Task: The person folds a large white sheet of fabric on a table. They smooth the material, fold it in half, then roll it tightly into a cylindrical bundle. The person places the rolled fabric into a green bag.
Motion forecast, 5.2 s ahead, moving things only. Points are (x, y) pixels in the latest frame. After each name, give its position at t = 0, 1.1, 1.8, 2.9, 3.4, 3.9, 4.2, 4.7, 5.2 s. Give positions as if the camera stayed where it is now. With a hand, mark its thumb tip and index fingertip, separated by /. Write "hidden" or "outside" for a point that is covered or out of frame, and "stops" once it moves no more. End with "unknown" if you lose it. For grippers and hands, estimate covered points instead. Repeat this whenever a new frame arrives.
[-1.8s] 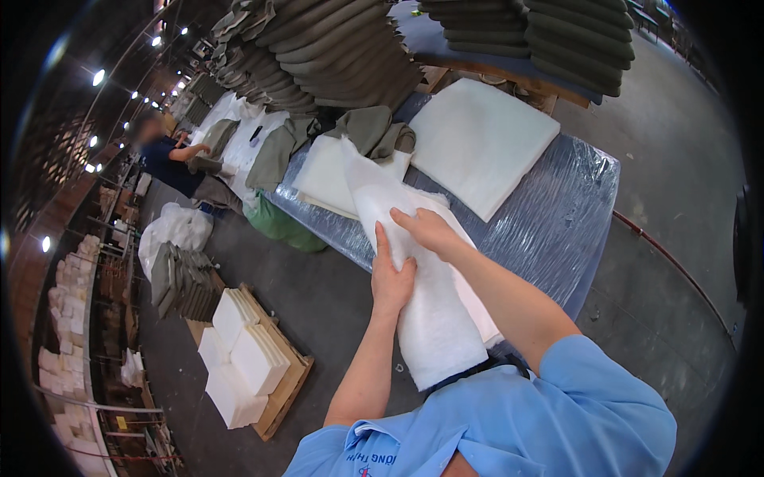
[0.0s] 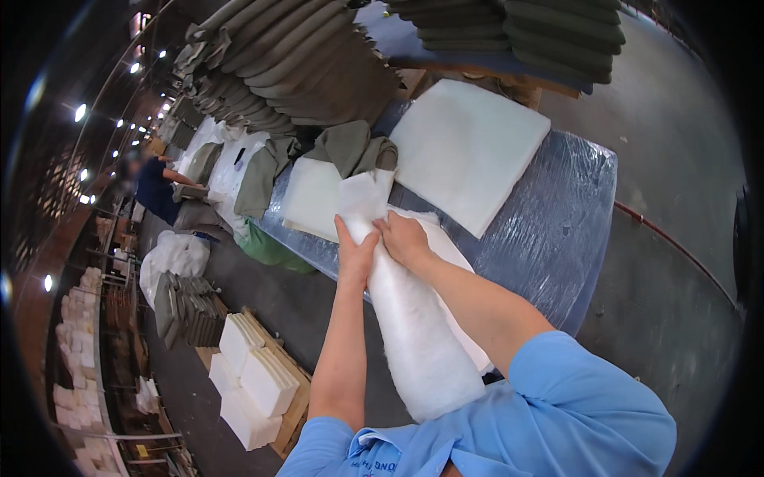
white foam pad edged with batting: (415, 286) (413, 284) (412, 284) (411, 298) (418, 294) (421, 302) (415, 303) (406, 301) (408, 306)
left hand: (374, 231)/(335, 216) (372, 231)/(334, 212) (385, 274)/(340, 250) (399, 317)/(352, 288) (403, 309)/(357, 281) (422, 352)/(373, 321) (411, 352)/(365, 322) (408, 349)/(361, 320) (412, 341)/(365, 314)
right hand: (374, 219)/(387, 227) (384, 250)/(399, 272) (437, 254)/(442, 261) (430, 285)/(437, 287) (430, 315)/(437, 325) (421, 324)/(436, 331) (413, 318)/(426, 326) (460, 289)/(462, 289) (419, 348)/(430, 345)

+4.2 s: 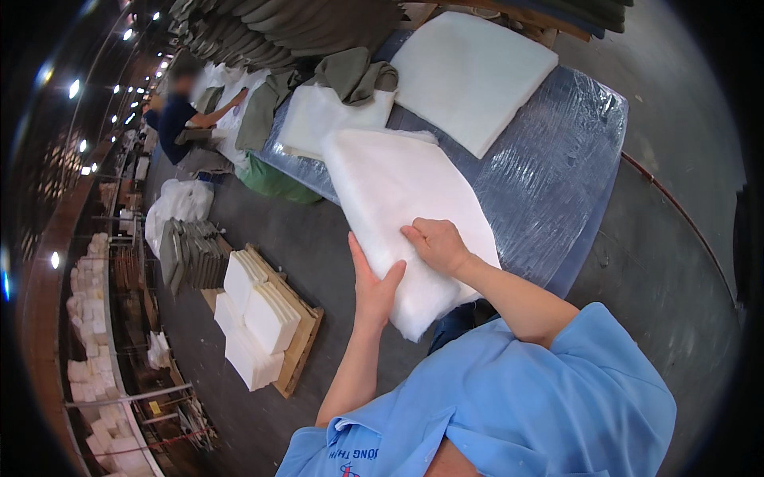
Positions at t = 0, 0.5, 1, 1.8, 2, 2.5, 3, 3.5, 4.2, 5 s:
white foam pad edged with batting: (406, 212) (398, 212) (398, 213) (411, 209) (412, 205) (406, 210) (409, 209) (417, 205) (421, 208) (430, 144)
left hand: (401, 263)/(353, 232) (397, 260)/(349, 230) (401, 251)/(354, 224) (406, 254)/(356, 227) (410, 250)/(359, 224) (419, 279)/(360, 249) (415, 271)/(359, 243) (431, 264)/(372, 234) (433, 256)/(371, 226) (451, 163)/(466, 158)
right hand: (404, 228)/(418, 239) (456, 205)/(459, 207) (409, 260)/(422, 259) (437, 273)/(437, 285) (436, 273)/(433, 266) (434, 262)/(426, 252) (468, 243)/(465, 238) (457, 225)/(465, 228) (477, 294)/(481, 265) (451, 237)/(469, 202)

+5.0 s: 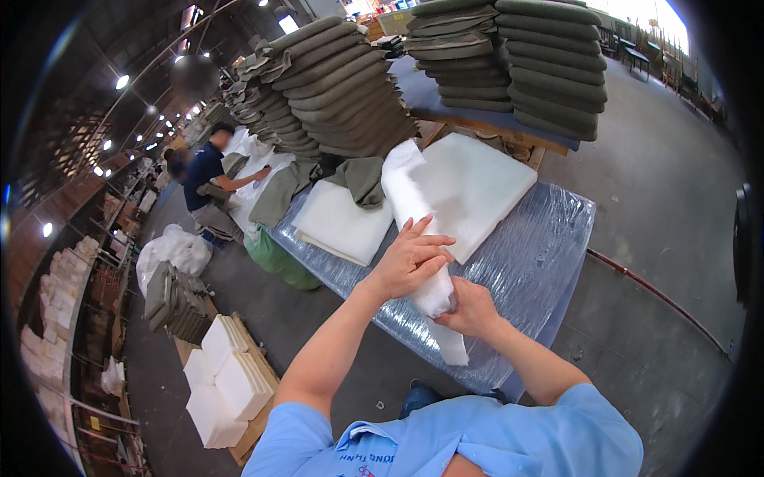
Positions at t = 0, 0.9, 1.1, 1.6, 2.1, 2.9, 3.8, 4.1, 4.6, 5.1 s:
white foam pad edged with batting: (424, 244) (391, 225) (382, 231) (382, 234) (379, 240) (376, 228) (404, 225) (396, 226) (389, 243) (409, 255)
left hand: (437, 257)/(448, 255) (391, 182)/(400, 191) (379, 184)/(389, 194) (366, 185)/(374, 191) (360, 190)/(367, 194) (363, 170)/(370, 179) (384, 155)/(383, 167) (386, 163)/(386, 175) (385, 240)/(393, 218) (417, 324)/(429, 286)
right hand: (432, 316)/(448, 290) (390, 205)/(399, 216) (397, 199)/(394, 211) (407, 203)/(405, 212) (383, 211)/(390, 225) (356, 213)/(376, 203) (375, 173)/(387, 181) (381, 181)/(390, 189) (400, 245)/(403, 255) (422, 263)/(423, 272)

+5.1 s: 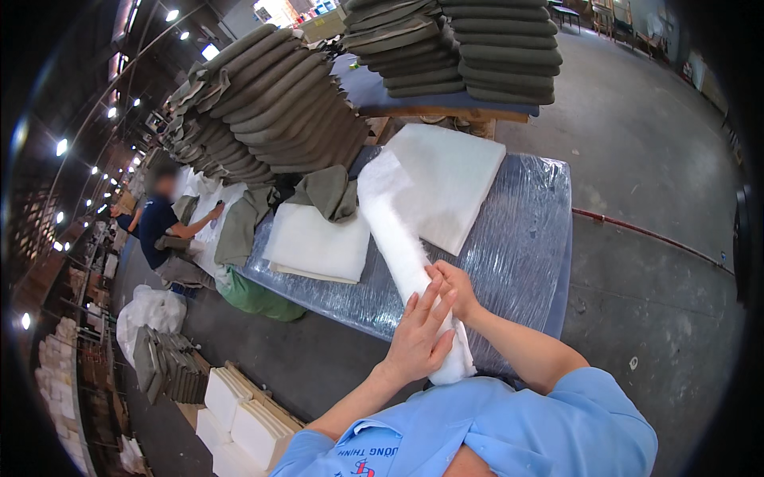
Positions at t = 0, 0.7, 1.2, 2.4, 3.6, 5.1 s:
white foam pad edged with batting: (414, 265) (397, 270) (394, 274) (402, 293) (403, 300) (426, 288)
left hand: (447, 335)/(452, 293) (420, 282)/(394, 248) (346, 232)/(345, 227) (371, 221)/(350, 204) (364, 226)/(361, 208) (415, 304)/(422, 275)
right hand: (428, 269)/(429, 278) (403, 243)/(402, 249) (400, 231)/(396, 233) (390, 229)/(398, 238) (414, 254)/(420, 255) (441, 296)/(436, 279)

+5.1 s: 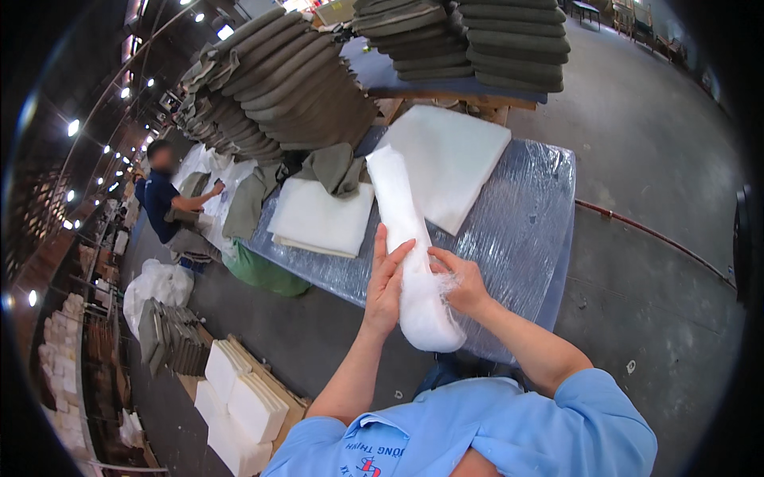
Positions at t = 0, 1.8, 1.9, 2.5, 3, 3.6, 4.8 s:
white foam pad edged with batting: (415, 256) (403, 269) (403, 269) (400, 270) (400, 273) (399, 282) (404, 260)
left hand: (401, 270)/(410, 242) (407, 322)/(384, 275) (409, 323)/(387, 275) (389, 305)/(390, 275) (389, 307)/(387, 275) (406, 321)/(397, 286) (370, 235)/(370, 211)
right hand: (431, 266)/(428, 250) (434, 303)/(435, 305) (422, 299)/(425, 301) (423, 293)/(432, 301) (429, 319)/(438, 325) (419, 337)/(427, 341) (422, 261)/(420, 265)

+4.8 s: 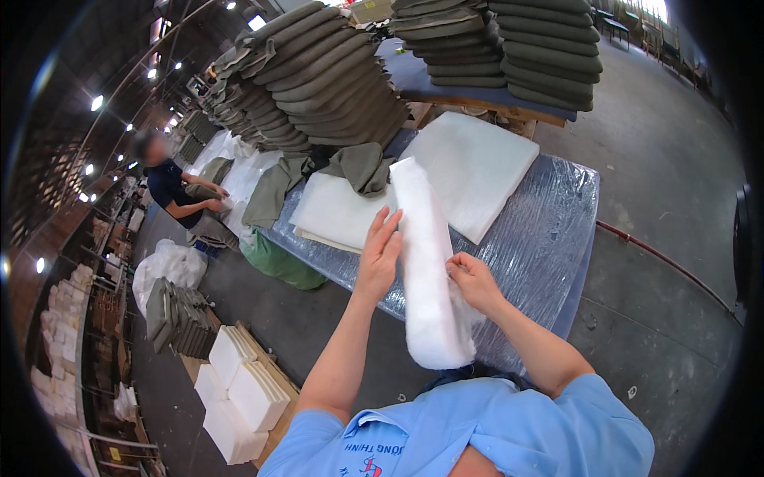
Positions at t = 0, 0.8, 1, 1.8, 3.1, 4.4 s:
white foam pad edged with batting: (430, 265) (425, 270) (428, 272) (429, 268) (414, 271) (422, 270)
left hand: (400, 238)/(401, 213) (419, 241)/(409, 208) (428, 246)/(414, 208) (421, 244)/(408, 206) (400, 205)/(388, 178) unknown
right hand: (446, 267)/(443, 271) (441, 245)/(444, 259) (415, 224)/(422, 239) (411, 199)/(416, 214) (404, 176)/(406, 186) (423, 193)/(427, 204)

